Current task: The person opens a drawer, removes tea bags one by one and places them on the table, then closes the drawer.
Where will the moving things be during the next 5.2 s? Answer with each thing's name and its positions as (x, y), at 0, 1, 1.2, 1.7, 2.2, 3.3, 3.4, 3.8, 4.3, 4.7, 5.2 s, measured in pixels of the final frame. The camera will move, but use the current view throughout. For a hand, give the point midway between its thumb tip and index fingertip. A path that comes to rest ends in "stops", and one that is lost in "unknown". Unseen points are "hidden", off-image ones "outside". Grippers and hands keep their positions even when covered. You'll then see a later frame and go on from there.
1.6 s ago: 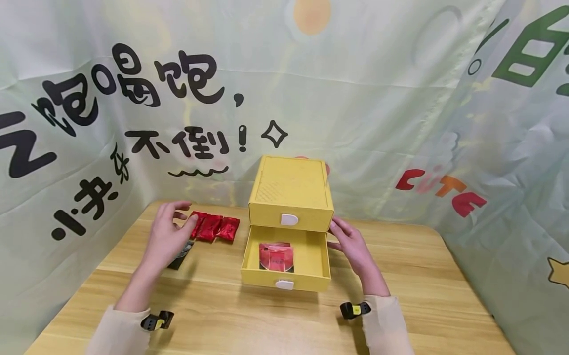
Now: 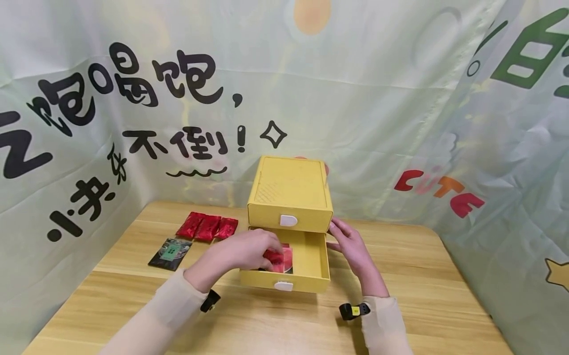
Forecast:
red and black tea bag: (279, 260) (278, 260) (278, 259) (278, 257) (274, 251) (256, 241) (251, 240) (225, 236) (205, 247) (203, 254) (203, 256)
left hand: (282, 266) (280, 265) (277, 264) (281, 262) (283, 251) (254, 242) (248, 241) (222, 237) (205, 249) (203, 253) (201, 255)

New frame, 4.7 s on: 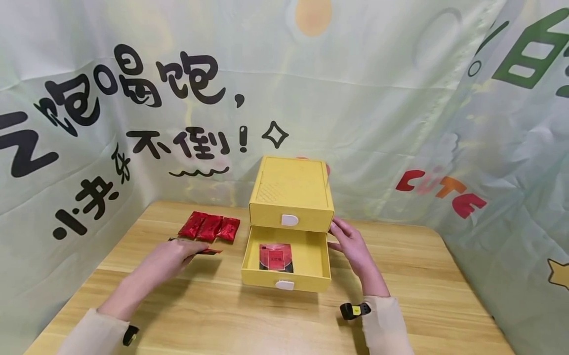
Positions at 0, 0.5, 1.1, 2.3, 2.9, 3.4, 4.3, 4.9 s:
left hand: (205, 252) (203, 254) (202, 266) (202, 264) (218, 247) (245, 239) (285, 262) (288, 263)

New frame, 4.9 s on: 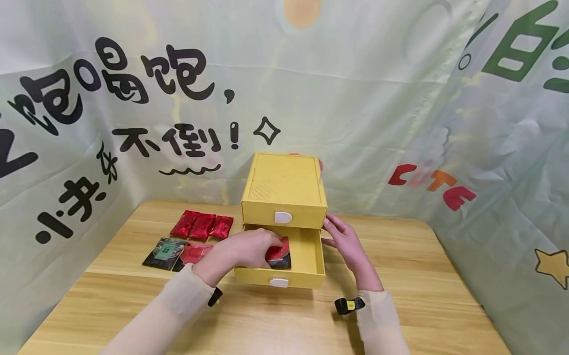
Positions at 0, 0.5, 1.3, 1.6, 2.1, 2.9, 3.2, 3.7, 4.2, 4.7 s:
red and black tea bag: (276, 254) (276, 251) (274, 242) (266, 239) (247, 240) (222, 244) (225, 250) (227, 259) (225, 267) (225, 265)
left hand: (282, 261) (282, 257) (279, 245) (273, 242) (251, 242) (225, 245) (229, 251) (230, 260) (229, 271) (229, 270)

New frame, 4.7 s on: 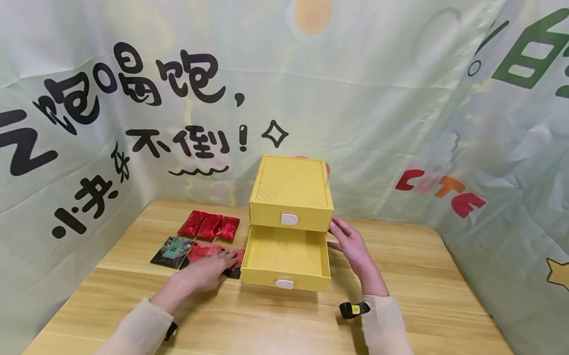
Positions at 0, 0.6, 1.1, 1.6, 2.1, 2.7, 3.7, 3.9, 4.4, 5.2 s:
yellow drawer with white handle: (285, 260) (285, 260) (285, 260) (285, 260) (286, 261) (286, 258) (287, 246) (287, 244) (288, 239) (288, 237)
left hand: (234, 270) (237, 259) (241, 243) (274, 274) (298, 293) (295, 283) (297, 257) (298, 253) (298, 245) (300, 252)

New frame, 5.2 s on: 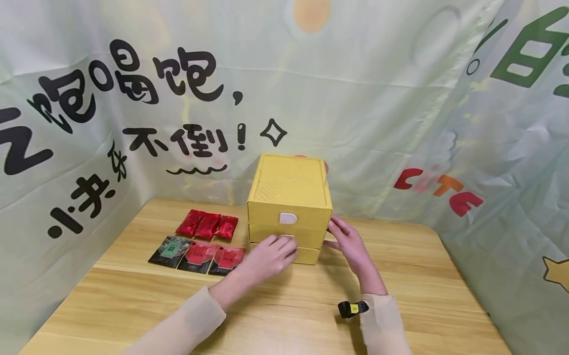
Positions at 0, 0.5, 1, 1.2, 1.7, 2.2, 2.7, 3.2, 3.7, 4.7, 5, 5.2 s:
yellow drawer with white handle: (294, 256) (286, 254) (285, 256) (285, 257) (283, 265) (282, 273) (282, 279) stops
left hand: (298, 252) (294, 259) (292, 262) (291, 264) (289, 276) (289, 292) (288, 307) (290, 310) (305, 282) (309, 286) (303, 284) (303, 283)

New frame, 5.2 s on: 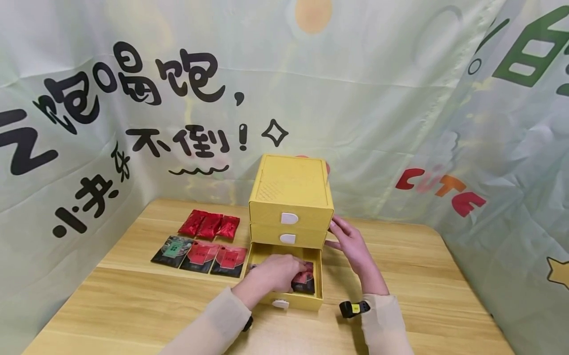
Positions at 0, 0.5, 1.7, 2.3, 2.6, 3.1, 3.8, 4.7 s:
dark pink and black tea bag: (302, 278) (302, 272) (283, 272) (260, 267) (230, 261) (186, 263) (162, 274) (156, 284)
left hand: (304, 283) (300, 279) (284, 261) (254, 261) (223, 261) (180, 265) (156, 278) (148, 289)

